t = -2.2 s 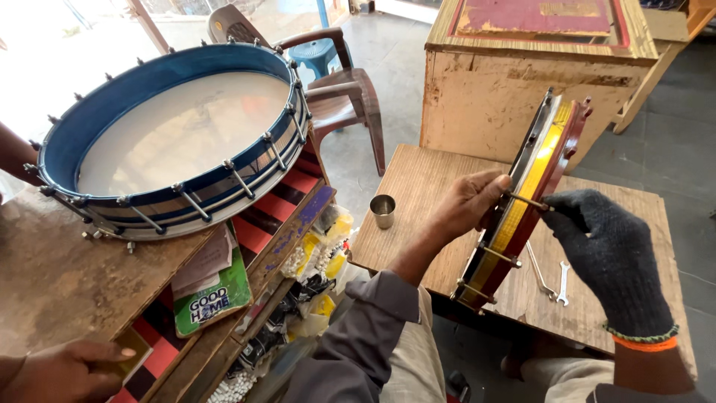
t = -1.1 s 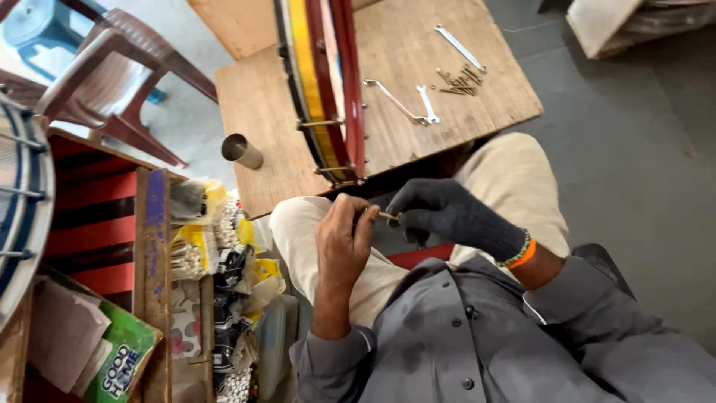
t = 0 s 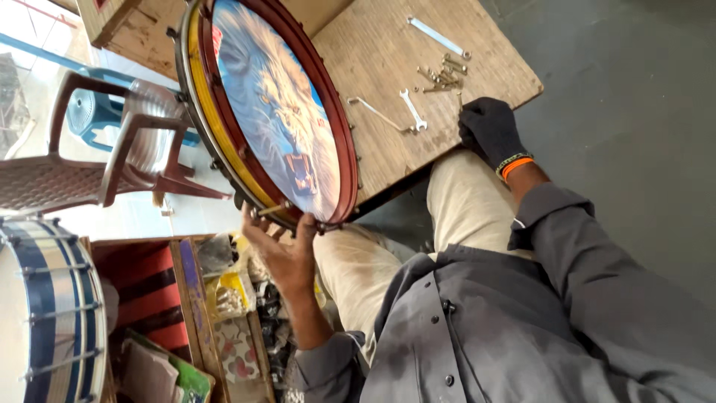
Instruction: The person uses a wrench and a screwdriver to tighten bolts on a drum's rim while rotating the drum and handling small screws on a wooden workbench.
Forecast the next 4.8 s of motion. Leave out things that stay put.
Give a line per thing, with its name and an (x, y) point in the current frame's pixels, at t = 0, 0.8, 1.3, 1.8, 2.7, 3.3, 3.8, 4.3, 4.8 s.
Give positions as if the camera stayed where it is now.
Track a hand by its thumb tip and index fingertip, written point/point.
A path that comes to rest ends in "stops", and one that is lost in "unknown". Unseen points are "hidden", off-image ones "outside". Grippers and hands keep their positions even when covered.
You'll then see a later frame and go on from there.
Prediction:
red and yellow frame drum: (272, 112) (253, 140) (254, 148) (245, 140) (256, 132) (246, 133) (251, 119) (245, 125) (243, 117)
long offset ring wrench: (380, 114) (380, 114) (377, 100) (373, 116) (335, 177) (346, 119) (300, 29) (357, 117) (273, 7)
brass tension bolt: (460, 101) (438, 98) stops
brass tension bolt: (272, 208) (217, 177) (253, 188) (235, 175) (250, 156) (275, 142) (245, 134) (270, 121) (245, 144)
left hand: (310, 216)/(247, 208) (263, 180)/(214, 184) (279, 190)/(245, 178) (269, 173)/(233, 161) (279, 163)/(242, 150) (267, 170)/(233, 158) (258, 150)/(221, 135) (258, 157)/(221, 145) (256, 158)/(224, 146)
right hand: (462, 115)/(461, 119) (458, 137)/(457, 126) (399, 108)/(401, 103) (399, 125)/(397, 142) (365, 195)/(358, 222) (367, 143)/(368, 150) (325, 101)/(316, 79) (386, 143)/(385, 150) outside

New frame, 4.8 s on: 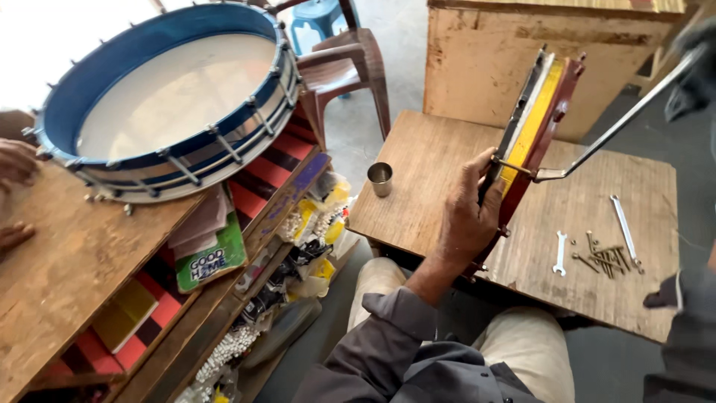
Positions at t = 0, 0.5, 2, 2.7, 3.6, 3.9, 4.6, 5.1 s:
red and yellow frame drum: (528, 151) (539, 157) (504, 174) (507, 172) (498, 172) (495, 174) (499, 166) (495, 174)
long offset ring wrench: (626, 118) (547, 239) (528, 229) stops
brass tension bolt: (515, 167) (531, 168) (510, 174) (515, 175) (495, 171) (496, 171) (505, 161) (497, 167)
left hand: (499, 179)/(490, 151) (512, 180)/(504, 149) (486, 161)/(483, 168) (488, 169)/(485, 167) (478, 150)/(470, 160) (483, 152)/(474, 159) (494, 142)/(489, 150) (487, 151)/(477, 155)
right hand: (640, 119)/(642, 131) (512, 312)/(504, 303) (538, 183)/(539, 176) (538, 186)/(547, 169) (515, 188)/(513, 175) (512, 185)/(508, 169) (524, 178)/(523, 164) (518, 182)/(514, 169)

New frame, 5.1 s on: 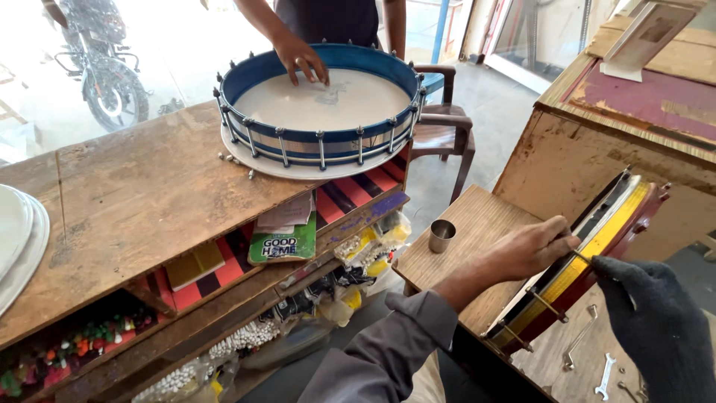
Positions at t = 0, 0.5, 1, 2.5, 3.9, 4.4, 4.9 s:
red and yellow frame drum: (576, 263) (577, 261) (573, 260) (581, 237) (600, 260) (591, 252) (592, 256)
brass tension bolt: (582, 256) (582, 260) (579, 255) (585, 339) outside hidden hidden
brass tension bolt: (546, 305) (546, 305) (546, 305) (546, 305) (592, 271) stops
left hand: (577, 240)/(562, 241) (577, 238)/(561, 241) (569, 236)/(554, 252) (542, 300)/(521, 241) (563, 303)/(555, 249) (573, 303)/(551, 252) (586, 307)/(560, 254)
right hand: (601, 277)/(601, 264) (601, 283)/(601, 268) (602, 277)/(603, 263) (591, 349)/(593, 359) (586, 386)/(607, 381) (581, 371)/(595, 367) (591, 388)/(607, 390)

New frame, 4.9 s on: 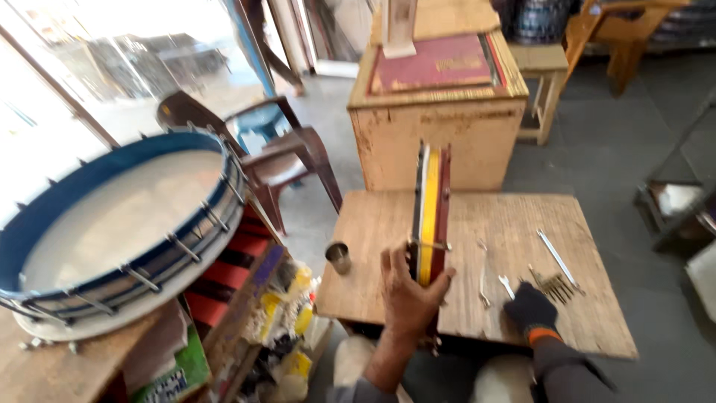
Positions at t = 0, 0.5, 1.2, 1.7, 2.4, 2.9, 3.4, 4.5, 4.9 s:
red and yellow frame drum: (431, 229) (433, 224) (398, 215) (397, 235) (436, 215) (431, 219) (428, 222) (429, 218) (411, 215)
small open-end wrench: (507, 287) (503, 288) (497, 303) (541, 292) (509, 222) (468, 212) (451, 213) (459, 243) (443, 213)
brass tension bolt: (430, 245) (429, 240) (388, 208) (386, 230) (427, 237) (428, 243) (424, 241) (432, 238) (411, 220)
left hand: (449, 273)/(410, 241) (448, 268)/(407, 233) (413, 229)/(368, 197) (411, 250)/(367, 223) (448, 262)/(405, 222) (448, 270)/(404, 230) (443, 270)/(404, 229) (441, 270)/(400, 228) (424, 252)/(383, 216)
right hand: (511, 303)/(521, 296) (511, 319)/(515, 307) (515, 330)/(502, 319) (544, 304)/(546, 299) (532, 195)/(517, 178) (468, 181)/(467, 178) (441, 186)/(441, 187) (468, 251)/(463, 252) (456, 200)/(452, 206)

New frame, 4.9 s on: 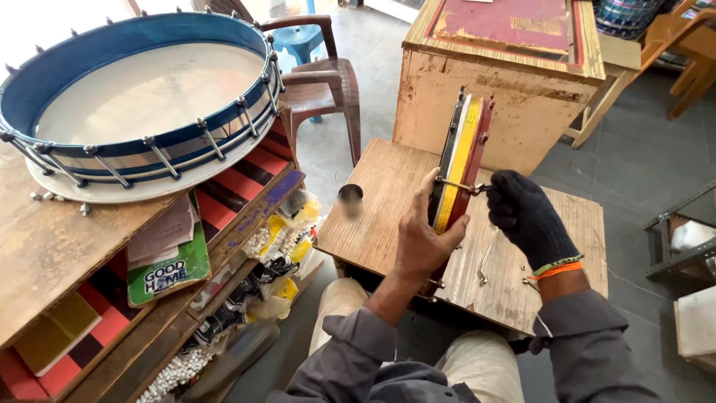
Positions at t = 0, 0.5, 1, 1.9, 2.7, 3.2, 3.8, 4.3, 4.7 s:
red and yellow frame drum: (459, 179) (484, 172) (470, 206) stops
small open-end wrench: (486, 188) (528, 189) (581, 220) (500, 281) (497, 288) (494, 287) (483, 276) stops
small steel cup: (350, 200) (350, 200) (350, 200) (357, 199) (361, 88) (358, 131) (391, 86) (427, 16) (432, 15)
brass tension bolt: (456, 185) (483, 192) (486, 204) stops
left hand: (466, 220)/(434, 170) (486, 228)/(460, 175) (412, 200)/(387, 167) (364, 207)/(345, 180) (371, 101)/(343, 73) (365, 139)/(338, 110) (395, 88)/(371, 58) (435, 21)/outside (431, 39)/outside
right hand: (506, 178)/(499, 183) (545, 176)/(560, 177) (605, 235)/(594, 245) (515, 282)/(513, 280) (512, 295)/(509, 293) (509, 294)/(508, 291) (485, 283)/(492, 272) stops

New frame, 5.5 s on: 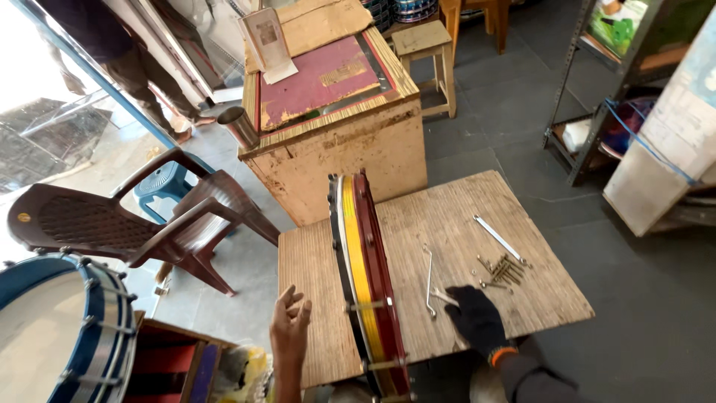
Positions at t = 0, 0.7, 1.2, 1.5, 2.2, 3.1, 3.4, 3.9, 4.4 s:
red and yellow frame drum: (367, 285) (355, 275) (365, 283) (360, 281) (361, 261) (353, 262) (355, 279) (357, 280) (355, 291)
brass tension bolt: (368, 305) (359, 299) (362, 303) (352, 308) (364, 272) (352, 282) (349, 304) (352, 303) (348, 311)
left hand: (308, 302)/(293, 286) (393, 325)/(328, 291) (391, 325)/(335, 297) (380, 324)/(324, 295) (388, 295)/(333, 263) (380, 303)/(319, 277) (359, 319)/(319, 293) (334, 298)/(335, 288) (325, 298)/(326, 297)
right hand: (448, 309)/(449, 292) (424, 292)/(417, 282) (388, 298)/(391, 300) (374, 309)/(380, 296) (380, 274)/(394, 255) (378, 273)/(377, 268) (374, 297)/(378, 284) (375, 307)/(375, 297) (372, 311)/(367, 297)

